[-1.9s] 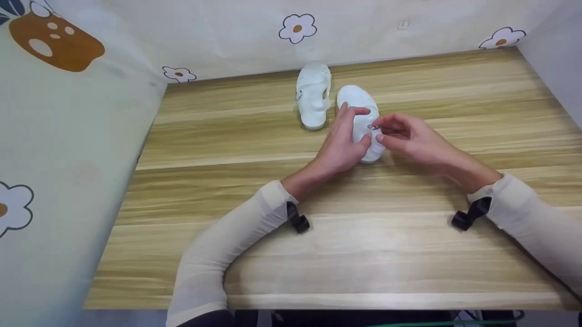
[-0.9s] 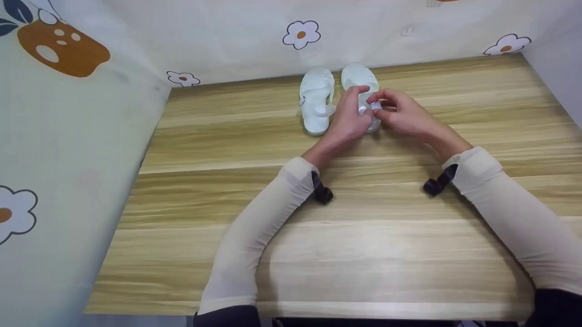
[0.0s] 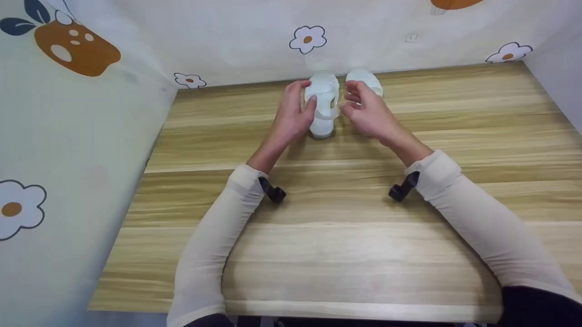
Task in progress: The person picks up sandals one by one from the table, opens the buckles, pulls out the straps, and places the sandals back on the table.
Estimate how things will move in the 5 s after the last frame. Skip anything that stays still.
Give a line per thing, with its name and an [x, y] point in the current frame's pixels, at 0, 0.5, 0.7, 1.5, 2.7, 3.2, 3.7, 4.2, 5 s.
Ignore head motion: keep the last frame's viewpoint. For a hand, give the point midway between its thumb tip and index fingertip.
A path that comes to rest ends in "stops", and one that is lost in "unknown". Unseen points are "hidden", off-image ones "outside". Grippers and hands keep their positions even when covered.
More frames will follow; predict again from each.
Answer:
white buckle sandal: [323, 104] [321, 105] [321, 105] [327, 109] [340, 153] stops
left hand: [310, 92] [303, 102] [306, 105] [312, 112] [329, 161] [331, 163] [330, 163] [326, 166] [325, 169]
right hand: [340, 97] [327, 100] [322, 107] [334, 119] [349, 165] [341, 148] [335, 167] stops

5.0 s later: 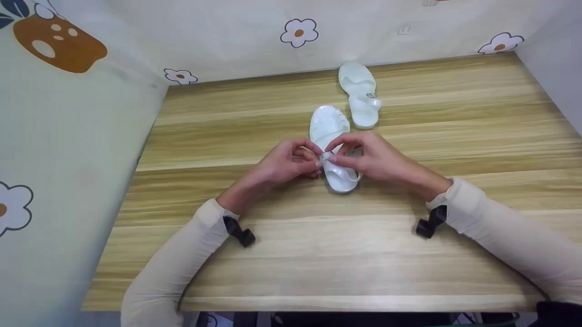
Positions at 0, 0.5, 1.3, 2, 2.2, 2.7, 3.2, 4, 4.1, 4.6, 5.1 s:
left hand: [318, 164] [319, 164] [322, 162] [326, 162] [326, 160] [323, 162] [325, 163] [323, 165] [324, 165] [329, 163] [331, 162]

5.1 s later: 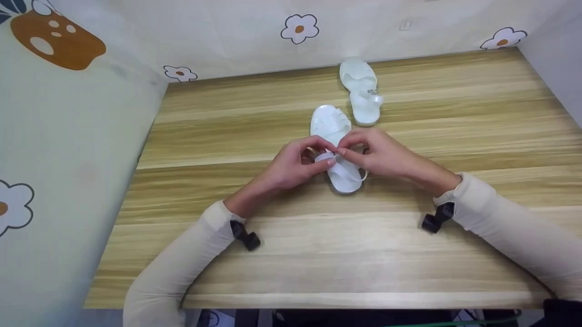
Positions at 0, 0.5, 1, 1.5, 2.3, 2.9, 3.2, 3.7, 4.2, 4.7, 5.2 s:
right hand: [335, 157] [334, 156] [336, 155] [333, 153] [335, 154] [342, 145] [351, 135] [353, 138] [356, 138] [340, 157] [331, 151]

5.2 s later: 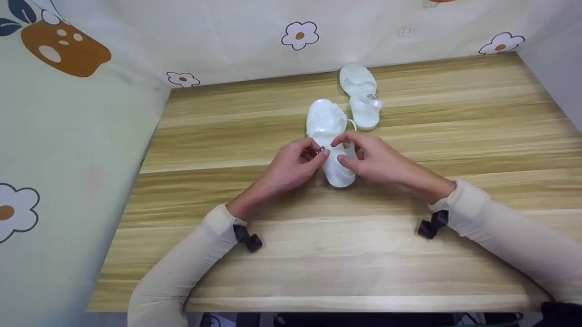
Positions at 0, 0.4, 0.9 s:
white buckle sandal: [331, 144] [321, 120] [320, 101]
left hand: [322, 158] [311, 132] [310, 108]
right hand: [332, 155] [320, 134] [317, 106]

